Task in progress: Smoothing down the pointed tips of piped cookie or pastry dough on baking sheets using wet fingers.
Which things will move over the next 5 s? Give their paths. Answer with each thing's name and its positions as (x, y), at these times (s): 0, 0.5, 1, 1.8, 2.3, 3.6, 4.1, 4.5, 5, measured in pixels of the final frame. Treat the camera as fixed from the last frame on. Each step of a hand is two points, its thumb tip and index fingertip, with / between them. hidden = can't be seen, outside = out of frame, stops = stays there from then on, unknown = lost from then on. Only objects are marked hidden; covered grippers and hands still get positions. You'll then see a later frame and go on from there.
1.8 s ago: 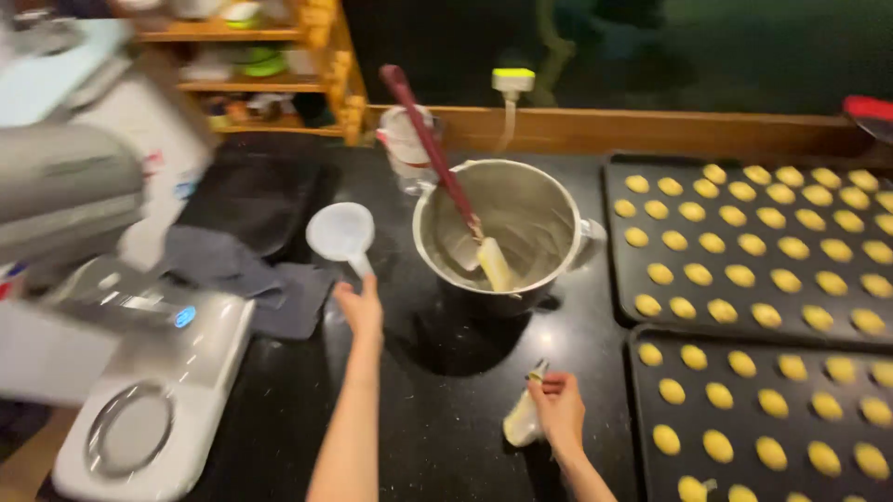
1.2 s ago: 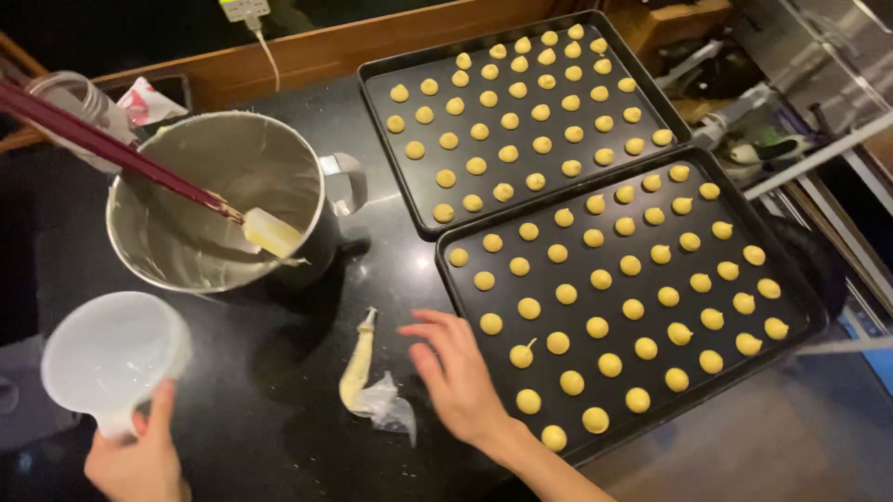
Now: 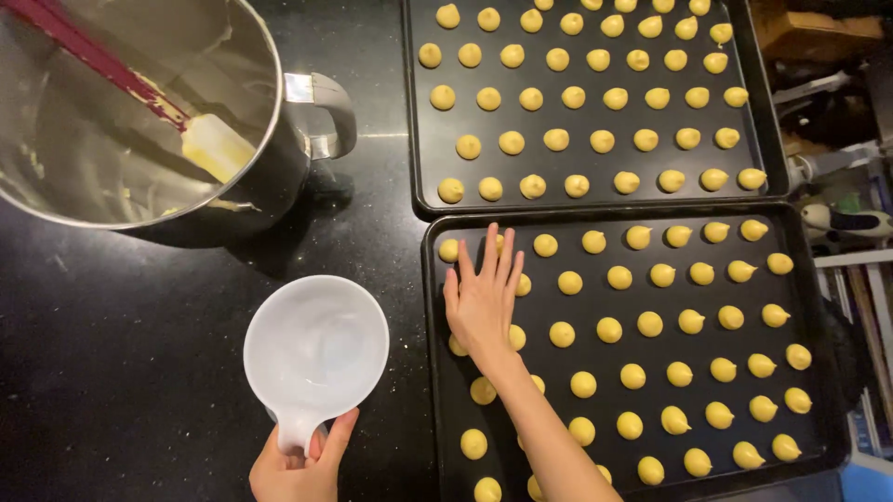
white plastic measuring cup: (317, 347) (333, 329) (384, 341) (533, 340) (622, 307) (603, 318) (621, 321) (620, 332) (629, 338)
left hand: (346, 418)/(328, 447) (359, 403)/(340, 433) (406, 413)/(393, 439) (529, 406)/(520, 430) (600, 370)/(584, 387) (587, 382)/(580, 411) (606, 385)/(598, 399) (610, 393)/(594, 391) (608, 397)/(606, 424)
right hand: (449, 275)/(462, 241) (500, 267)/(510, 233) (552, 264)/(555, 230) (632, 259)/(643, 226) (808, 310)/(714, 265) (718, 250)/(725, 221) (734, 250)/(741, 223) (756, 252)/(769, 225) (840, 277)/(837, 252)

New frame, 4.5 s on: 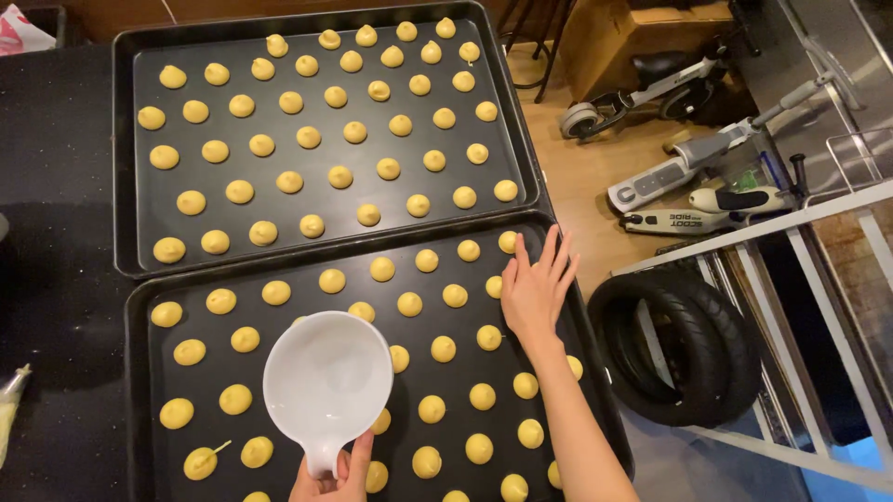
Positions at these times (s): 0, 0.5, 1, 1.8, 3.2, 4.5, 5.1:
white plastic measuring cup: (328, 378) (305, 387) (306, 398) (359, 401) (128, 483) outside outside
left hand: (366, 440)/(349, 441) (346, 447)/(332, 481) (347, 458)/(335, 490) (388, 472)/(370, 480) outside outside outside
right hand: (511, 264)/(521, 235) (580, 281)/(582, 254) (537, 300)/(536, 265) (382, 474)/(367, 396) (376, 338)/(367, 304) (240, 367)/(241, 327) outside/(28, 412)

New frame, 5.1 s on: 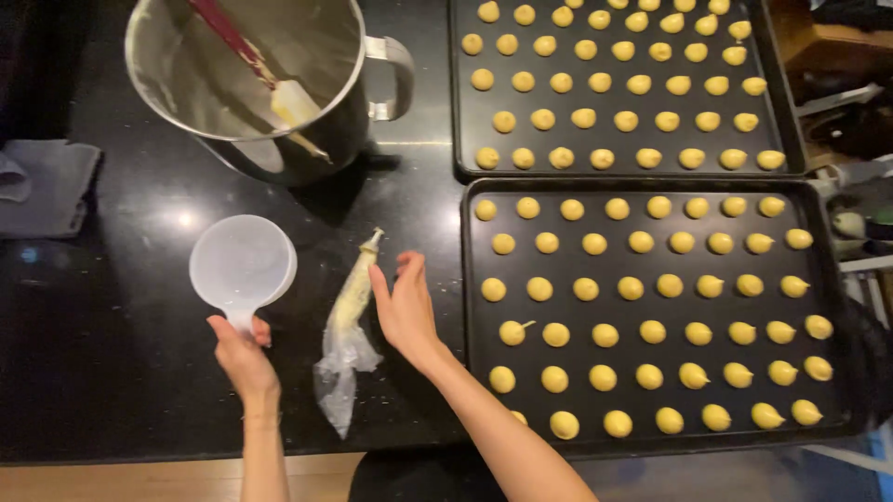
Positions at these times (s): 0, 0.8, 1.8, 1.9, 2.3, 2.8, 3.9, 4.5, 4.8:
clear piping bag with yellow dough: (347, 318) (444, 327) (597, 316) (599, 315) (587, 295) (585, 285) (575, 237) (466, 165) (217, 97)
left hand: (209, 322)/(257, 327) (445, 357)/(417, 323) (551, 261)/(572, 265) (554, 256)/(574, 264) (556, 258)/(583, 264) (556, 255)/(586, 258) (581, 358)/(586, 346) unknown
right hand: (374, 272)/(402, 260) (517, 289)/(505, 278) (583, 280)/(578, 285) (582, 279)/(579, 280) (578, 270)/(586, 264) (573, 264)/(584, 262) (570, 235)/(580, 221) (458, 131)/(461, 141) (293, 25)/(301, 6)

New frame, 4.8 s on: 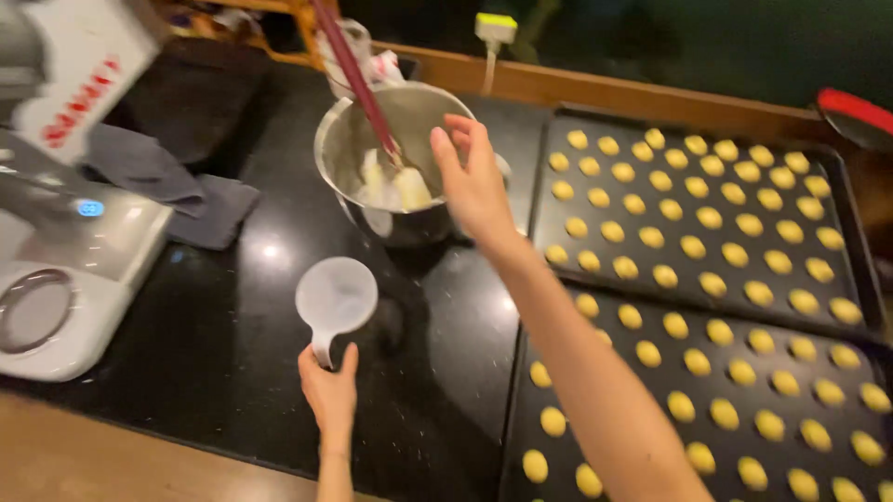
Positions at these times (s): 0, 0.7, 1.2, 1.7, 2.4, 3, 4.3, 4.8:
white plastic measuring cup: (336, 296) (475, 372) (456, 378) (460, 379) (441, 379) (427, 373) (574, 408) (547, 403)
left hand: (353, 350)/(318, 349) (465, 434)/(449, 431) (459, 439)/(437, 464) (463, 437)/(443, 462) (442, 438)/(418, 462) (425, 431)/(401, 454) (558, 469)/(540, 461) (548, 464)/(530, 484)
right hand: (440, 145)/(445, 132) (486, 421)/(509, 400) (596, 358)/(597, 328) (606, 359)/(613, 335) (587, 368)/(607, 337) (528, 399)/(539, 361) (591, 461)/(613, 441) (633, 425)/(644, 391)

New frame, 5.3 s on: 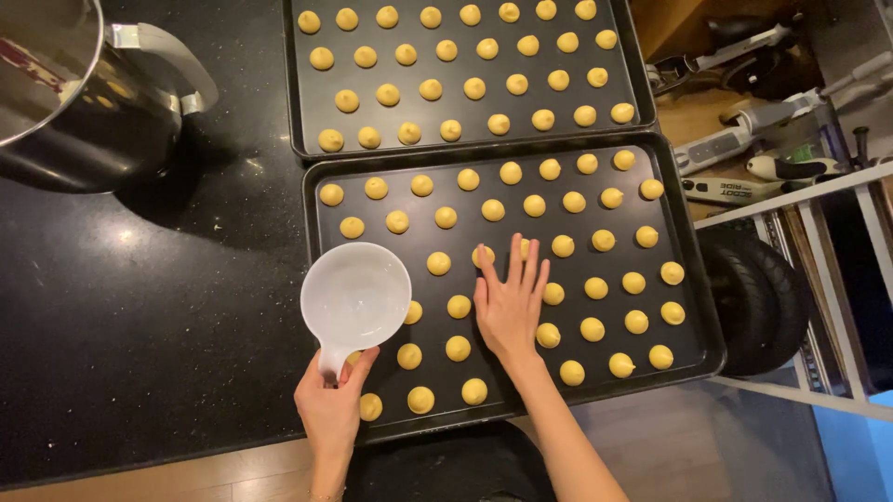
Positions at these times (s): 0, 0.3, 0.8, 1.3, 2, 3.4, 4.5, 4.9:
white plastic measuring cup: (356, 296) (368, 296) (397, 285) (486, 280) (494, 290) (528, 275) (534, 300) (490, 297)
left hand: (372, 355)/(359, 367) (384, 353)/(369, 374) (415, 341)/(398, 365) (484, 341)/(462, 339) (507, 345)/(491, 364) (540, 332)/(519, 341) (539, 359)/(517, 356) (505, 354)/(490, 370)
right hand: (482, 281)/(487, 245) (486, 281)/(495, 247) (531, 266)/(532, 237) (492, 320)/(508, 305) (577, 265)/(576, 236) (681, 301)/(688, 265) (673, 305)/(664, 277) (639, 305)/(642, 274)

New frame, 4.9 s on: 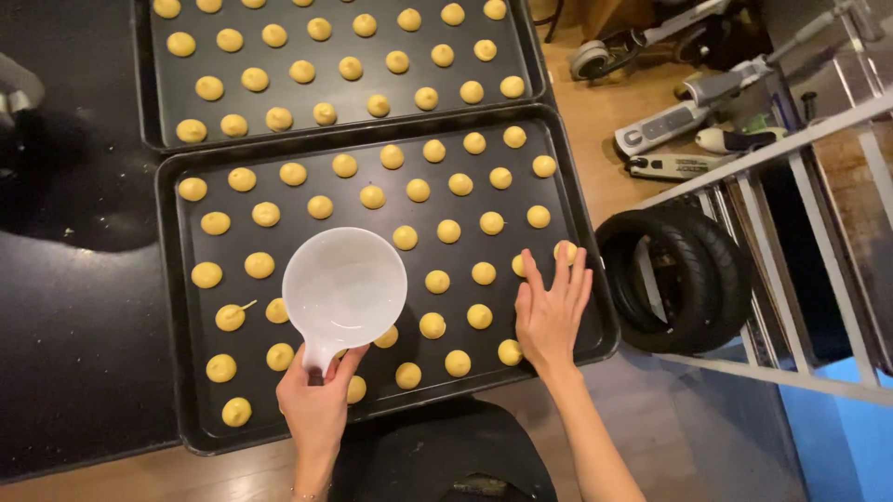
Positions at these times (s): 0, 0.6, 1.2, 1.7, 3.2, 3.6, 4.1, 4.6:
white plastic measuring cup: (345, 287) (275, 306) (165, 344) (128, 348) (39, 381) (81, 374) (53, 389) (51, 396)
left hand: (360, 347)/(345, 365) (305, 368)/(290, 387) (193, 411)/(176, 431) (155, 413)/(138, 442) (63, 445)/(47, 476) (86, 444)/(76, 454) (67, 456)/(58, 475) (65, 462)/(54, 485)
right hand: (519, 287)/(521, 254) (451, 309)/(446, 270) (383, 313)/(384, 277) (324, 330)/(324, 293) (215, 342)/(214, 310) outside/(21, 408) (194, 346)/(204, 311) (224, 334)/(238, 302)

